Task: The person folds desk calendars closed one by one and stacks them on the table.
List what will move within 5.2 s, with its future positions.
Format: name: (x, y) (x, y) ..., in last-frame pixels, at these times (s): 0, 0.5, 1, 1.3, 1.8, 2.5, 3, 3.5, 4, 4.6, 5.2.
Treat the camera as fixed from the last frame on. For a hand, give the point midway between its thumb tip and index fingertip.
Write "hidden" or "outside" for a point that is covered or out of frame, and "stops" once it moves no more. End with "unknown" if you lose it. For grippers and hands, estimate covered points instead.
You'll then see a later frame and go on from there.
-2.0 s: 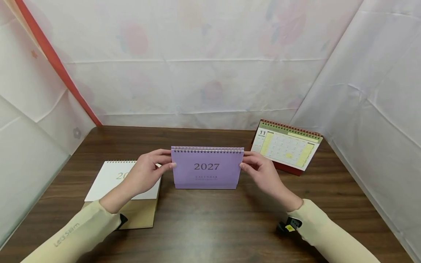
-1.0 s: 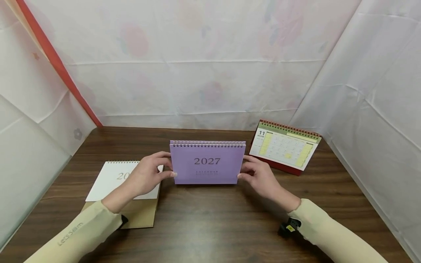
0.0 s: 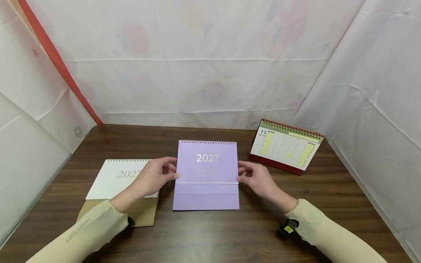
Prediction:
purple desk calendar: (207, 175) (207, 184) stops
left hand: (171, 169) (172, 181) (173, 181) (173, 180) (181, 196) (184, 206) (183, 205) (175, 192) (173, 176) stops
right hand: (231, 171) (230, 178) (230, 180) (230, 182) (223, 197) (219, 205) (219, 205) (227, 197) (228, 198) (230, 194) (232, 180)

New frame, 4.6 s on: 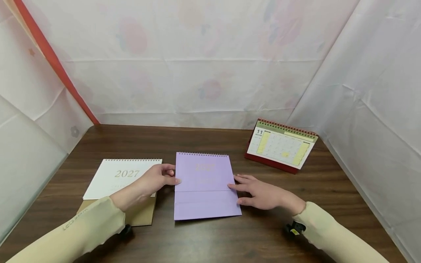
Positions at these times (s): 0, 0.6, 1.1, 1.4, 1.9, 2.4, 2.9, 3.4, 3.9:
purple desk calendar: (205, 185) (204, 184) (193, 182) (174, 186) (142, 188) (125, 189) stops
left hand: (173, 176) (172, 175) (159, 169) (141, 169) (111, 170) (91, 170) (87, 172) (94, 167) unknown
right hand: (228, 192) (229, 180) (220, 181) (201, 182) (170, 185) (153, 183) (150, 186) (155, 184) unknown

